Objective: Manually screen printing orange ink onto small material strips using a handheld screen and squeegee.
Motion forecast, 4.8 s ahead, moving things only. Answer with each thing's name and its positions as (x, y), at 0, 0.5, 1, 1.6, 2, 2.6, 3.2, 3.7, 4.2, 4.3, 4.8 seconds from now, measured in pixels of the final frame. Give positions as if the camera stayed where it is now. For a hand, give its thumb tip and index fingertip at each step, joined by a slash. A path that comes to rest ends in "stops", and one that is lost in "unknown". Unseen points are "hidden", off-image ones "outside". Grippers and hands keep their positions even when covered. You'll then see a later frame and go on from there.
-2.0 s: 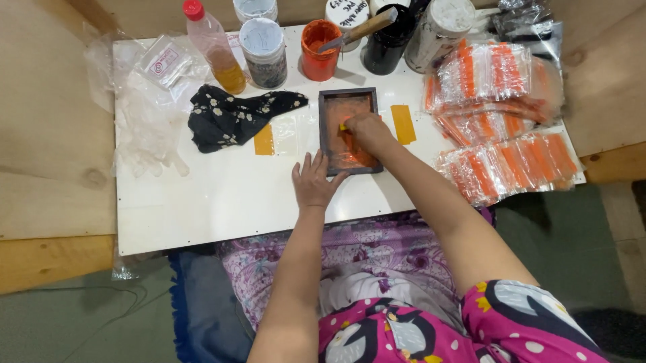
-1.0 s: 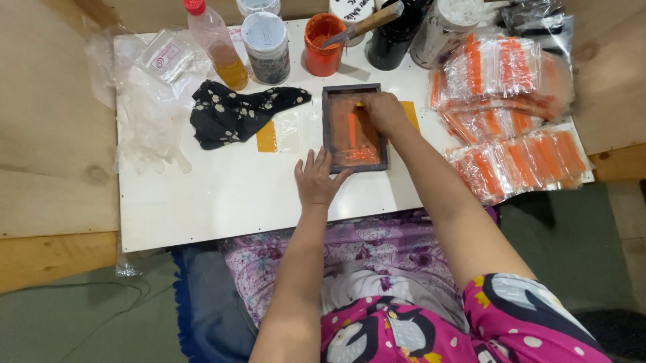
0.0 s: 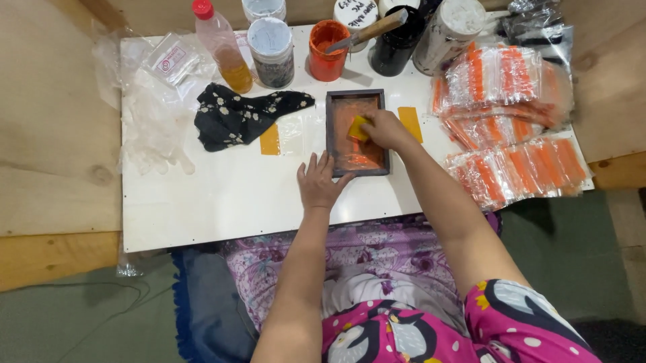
small yellow squeegee: (358, 128) (362, 150) (355, 159) (373, 149) (369, 148) (364, 152) (362, 103) (349, 107) (349, 140) (349, 146) (350, 154)
left hand: (355, 174)/(332, 158) (355, 173)/(332, 158) (354, 172)/(332, 157) (354, 173)/(331, 157) (354, 173)/(331, 156) (354, 173)/(331, 157) (354, 173)/(331, 157) (354, 174)/(332, 158) (353, 173)/(331, 157) (352, 173)/(330, 157) (337, 158)/(323, 146)
right hand: (362, 126)/(362, 122) (368, 149)/(366, 146) (368, 164)/(366, 167) (378, 149)/(378, 143) (376, 152)/(376, 150) (373, 152)/(375, 162) (368, 104)/(367, 100) (359, 108)/(352, 108) (364, 147)/(356, 144) (362, 152)/(355, 149) (362, 158)/(356, 157)

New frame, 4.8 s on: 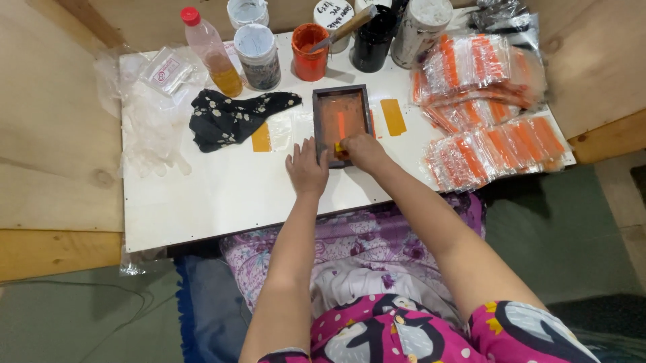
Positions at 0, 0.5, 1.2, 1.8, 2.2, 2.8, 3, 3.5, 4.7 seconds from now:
small yellow squeegee: (339, 148) (339, 150) (344, 99) (332, 103) (334, 131) (340, 133) (353, 106) (344, 100) (335, 116)
left hand: (326, 149)/(312, 140) (325, 119)/(314, 111) (318, 120)/(313, 109) (317, 122)/(310, 108) (319, 123)/(310, 111) (316, 122)/(315, 108) (316, 115)/(315, 105) (315, 109)/(311, 96) (317, 109)/(316, 99)
right hand: (351, 151)/(346, 151) (352, 152)/(349, 155) (349, 98)/(346, 93) (340, 104)/(333, 102) (345, 134)/(341, 134) (347, 135)/(346, 131) (357, 107)/(356, 100) (351, 102)/(347, 100) (343, 118)/(342, 118)

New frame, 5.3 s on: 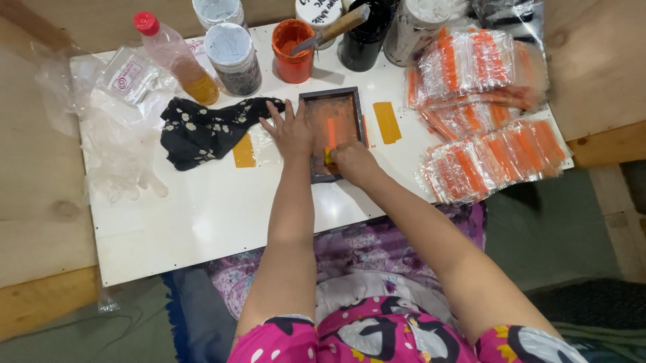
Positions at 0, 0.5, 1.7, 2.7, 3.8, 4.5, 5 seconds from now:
small yellow squeegee: (329, 156) (331, 161) (302, 178) stops
dark wooden printing screen: (333, 135) (333, 135) (331, 131) (331, 132) (330, 133) (333, 136) (294, 150)
left hand: (304, 116)/(302, 103) (302, 112)/(295, 98) (297, 159)/(295, 143) (295, 160)/(293, 143) (295, 161)/(292, 143) (293, 163)/(288, 152) (265, 178)/(262, 171)
right hand: (340, 160)/(336, 160) (340, 162)/(333, 157) (359, 155)/(364, 150) (361, 153)/(363, 156) (362, 152)/(363, 157) (366, 155)/(367, 153) (323, 165)/(325, 157)

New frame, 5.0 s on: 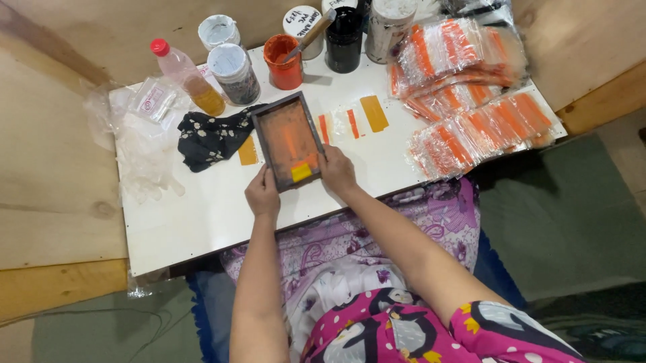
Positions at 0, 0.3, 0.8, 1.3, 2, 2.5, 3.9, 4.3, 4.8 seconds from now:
dark wooden printing screen: (290, 141) (274, 143) (287, 129) (294, 135) stops
left hand: (267, 170)/(265, 166) (267, 176)/(254, 171) (272, 163)/(275, 167) (274, 161)/(270, 160) (275, 161)/(268, 159) (276, 161)/(268, 159) (247, 143)/(237, 134) (260, 120)/(247, 108) (259, 119)/(248, 113)
right hand: (318, 154)/(321, 148) (306, 159)/(307, 154) (377, 138)/(372, 131) (376, 141)/(369, 134) (377, 141)/(371, 133) (376, 140)/(372, 134) (345, 147)/(342, 142) stops

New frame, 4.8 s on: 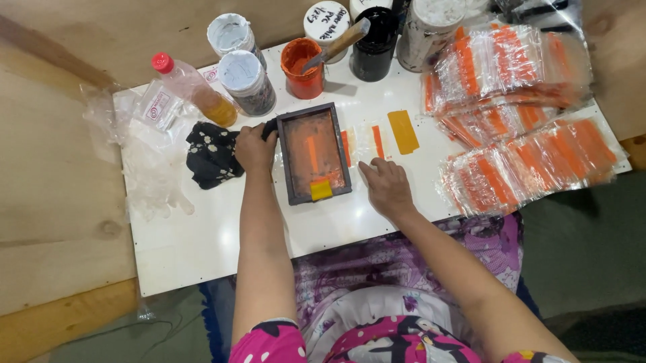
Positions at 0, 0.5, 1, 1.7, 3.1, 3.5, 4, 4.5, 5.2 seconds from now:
black floral cloth: (218, 153) (216, 153) (216, 152) (220, 152) (199, 164) stops
left hand: (273, 133)/(262, 125) (273, 133)/(262, 126) (275, 132)/(264, 126) (266, 128)/(262, 132) (230, 148)/(221, 141) (275, 179)/(277, 167) (278, 187)/(279, 169) (281, 184)/(279, 172) (294, 196)/(285, 182)
right hand: (370, 175)/(362, 166) (307, 210)/(302, 200) (281, 189)/(277, 169) (276, 193)/(280, 175) (268, 203)/(276, 173) (350, 175)/(355, 161) (339, 172)/(344, 180) (348, 176)/(352, 181) (343, 180)/(346, 186)

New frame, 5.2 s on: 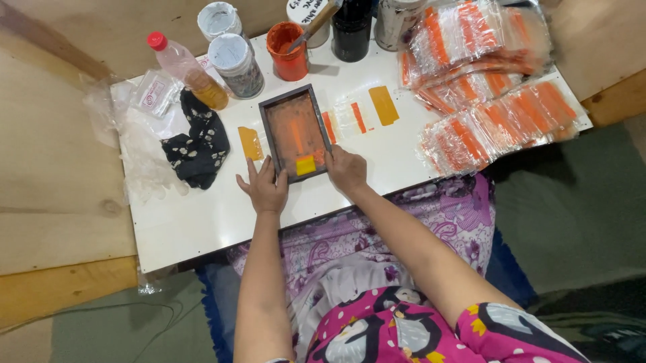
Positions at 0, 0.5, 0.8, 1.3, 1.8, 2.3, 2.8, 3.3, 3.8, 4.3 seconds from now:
right hand: (329, 151)/(333, 158) (332, 150)/(337, 156) (334, 151)/(338, 157) (334, 152)/(337, 155) (335, 154)/(337, 148) (332, 157)/(335, 146) (330, 156)/(333, 147) (333, 158)/(336, 146) (326, 158)/(328, 146) (317, 171)/(311, 163)

